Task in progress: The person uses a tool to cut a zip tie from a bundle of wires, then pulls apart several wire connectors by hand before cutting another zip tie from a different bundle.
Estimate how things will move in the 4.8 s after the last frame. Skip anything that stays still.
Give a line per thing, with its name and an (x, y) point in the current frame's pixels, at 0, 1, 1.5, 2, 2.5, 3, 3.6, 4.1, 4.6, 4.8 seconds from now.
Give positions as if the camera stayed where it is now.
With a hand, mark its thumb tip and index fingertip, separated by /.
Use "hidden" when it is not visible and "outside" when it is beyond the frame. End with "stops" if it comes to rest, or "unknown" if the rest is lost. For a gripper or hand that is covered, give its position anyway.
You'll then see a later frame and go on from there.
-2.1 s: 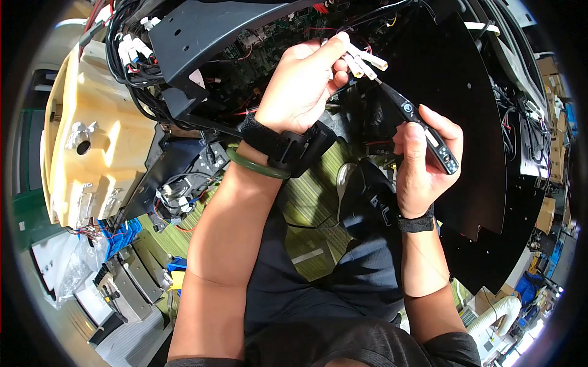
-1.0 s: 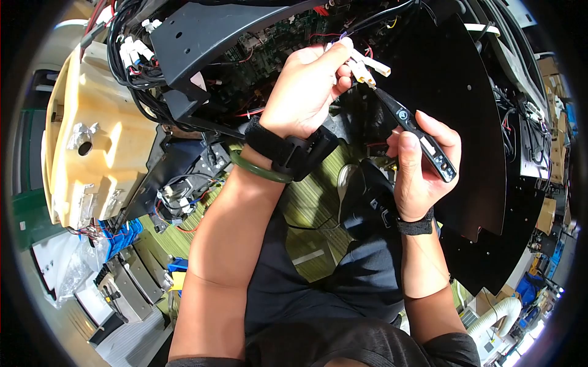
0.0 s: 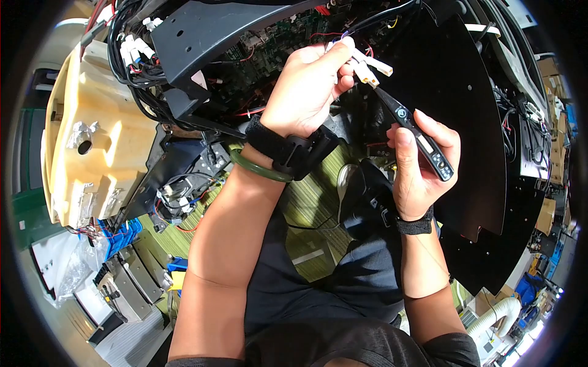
black voltage tester pen: (415, 133) (418, 132) (433, 128) (441, 137) (450, 149) (433, 138) (425, 127) stops
wire bundle with white connectors: (361, 61) (362, 62) (355, 67) (359, 80) (358, 75) (364, 75) (366, 71) stops
left hand: (348, 39)/(356, 57) (348, 39)/(356, 56) (336, 40)/(359, 47) (350, 63)/(361, 68) (348, 61)/(359, 66) (352, 60)/(361, 69) (354, 56)/(361, 70) unknown
right hand: (392, 134)/(414, 116) (396, 132)/(416, 114) (422, 127)/(436, 112) (432, 132)/(443, 123) (456, 148)/(459, 143) (424, 138)/(438, 122) (414, 130)/(428, 110) stops

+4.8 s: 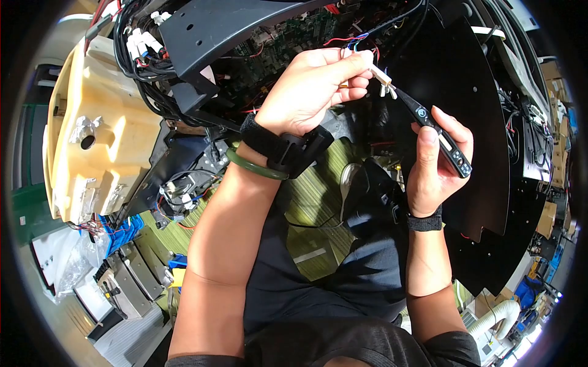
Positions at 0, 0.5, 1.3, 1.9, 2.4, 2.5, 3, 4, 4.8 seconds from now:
black voltage tester pen: (434, 128) (434, 127) (435, 128) (452, 138) (445, 141) (437, 139) (428, 134) (422, 133) (421, 133)
left hand: (364, 53)/(370, 69) (363, 54)/(371, 68) (365, 55)/(371, 68) (350, 47)/(372, 62) (362, 56)/(376, 63) stops
right hand: (421, 130)/(435, 109) (422, 130)/(436, 110) (424, 127)/(438, 109) (453, 137)/(457, 120) (445, 141)/(450, 125) (439, 145)/(444, 124) (416, 136)/(430, 120) (401, 133)/(424, 117) (400, 133)/(424, 118)

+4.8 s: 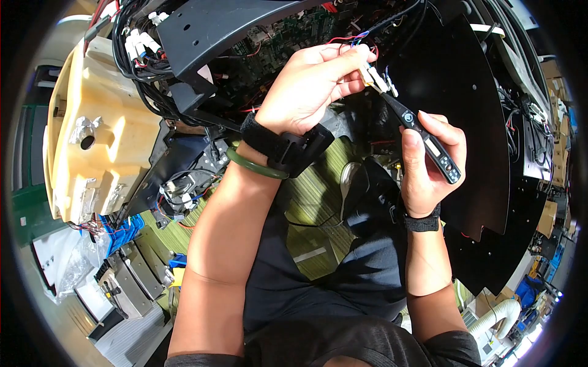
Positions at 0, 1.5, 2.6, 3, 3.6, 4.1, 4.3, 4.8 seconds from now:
left hand: (363, 53)/(373, 57) (352, 42)/(370, 57) (360, 53)/(366, 61) (362, 55)/(368, 63) (368, 54)/(374, 65) stops
right hand: (398, 132)/(422, 116) (411, 133)/(430, 117) (409, 136)/(427, 120) (400, 130)/(423, 115) (403, 130)/(424, 115) (402, 131)/(423, 116) (402, 133)/(423, 118) (410, 122)/(424, 111)

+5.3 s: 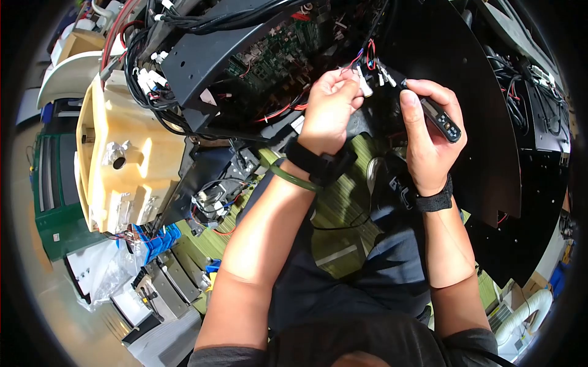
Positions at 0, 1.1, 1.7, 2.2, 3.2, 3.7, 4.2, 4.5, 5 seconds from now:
black voltage tester pen: (422, 99) (353, 118) (360, 119) (370, 95) (360, 130) (355, 147) (372, 95) (370, 92) (368, 88)
wire bundle with white connectors: (369, 74) (381, 65) (381, 65) (381, 65) (381, 65) (381, 65) hidden hidden hidden
left hand: (353, 74)/(357, 74) (350, 137)/(365, 136) (366, 153)/(362, 143) (387, 168)/(386, 160) (351, 148)/(353, 138) (412, 225)/(422, 188) (413, 212)/(424, 182) (373, 166)/(381, 160) (337, 135)/(344, 134)
right hand: (404, 97)/(412, 86) (337, 117)/(342, 109) (342, 122)/(345, 118) (361, 93)/(365, 93) (349, 127)/(351, 122) (345, 143)/(346, 137) (365, 94)/(371, 87) (364, 92)/(368, 86) (362, 89)/(367, 81)

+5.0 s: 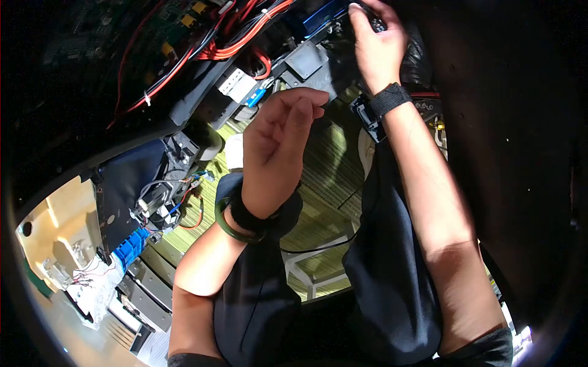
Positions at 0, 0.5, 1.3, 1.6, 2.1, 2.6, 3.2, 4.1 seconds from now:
black voltage tester pen: (367, 11) (364, 11) (359, 13) (362, 14) (355, 22) (356, 26) (344, 34) (333, 26)
left hand: (306, 103)/(323, 98) (296, 95)/(314, 90) (283, 92)/(298, 87) (281, 91)/(297, 86) (264, 85)/(278, 76) (273, 84)/(282, 72) (271, 83)/(284, 74) (268, 84)/(280, 76)
right hand: (355, 11)/outside (353, 8)/(357, 0) (351, 10)/(354, 3) (350, 7)/(353, 3) (347, 22)/(356, 18) (347, 26)/(355, 22) (335, 38)/(349, 31) (325, 31)/(336, 24)

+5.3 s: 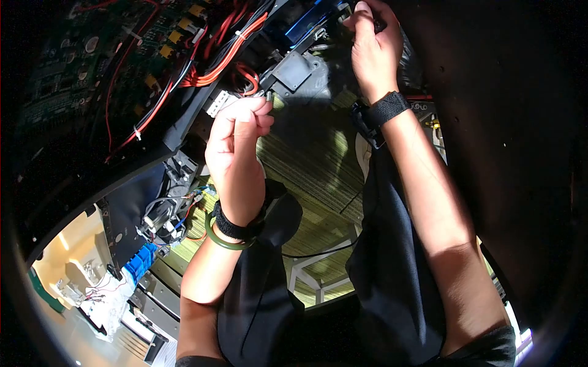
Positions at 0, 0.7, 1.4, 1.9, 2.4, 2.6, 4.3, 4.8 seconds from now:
black voltage tester pen: (372, 17) (362, 13) (352, 12) (361, 15) (349, 16) (349, 17) (359, 24) (351, 29)
right hand: (361, 9)/(356, 2) (349, 6)/outside (342, 12)/outside (345, 12)/(353, 5) (336, 15)/(342, 7) (335, 15)/(341, 7) (347, 16)/(352, 12) (341, 22)/(345, 20)

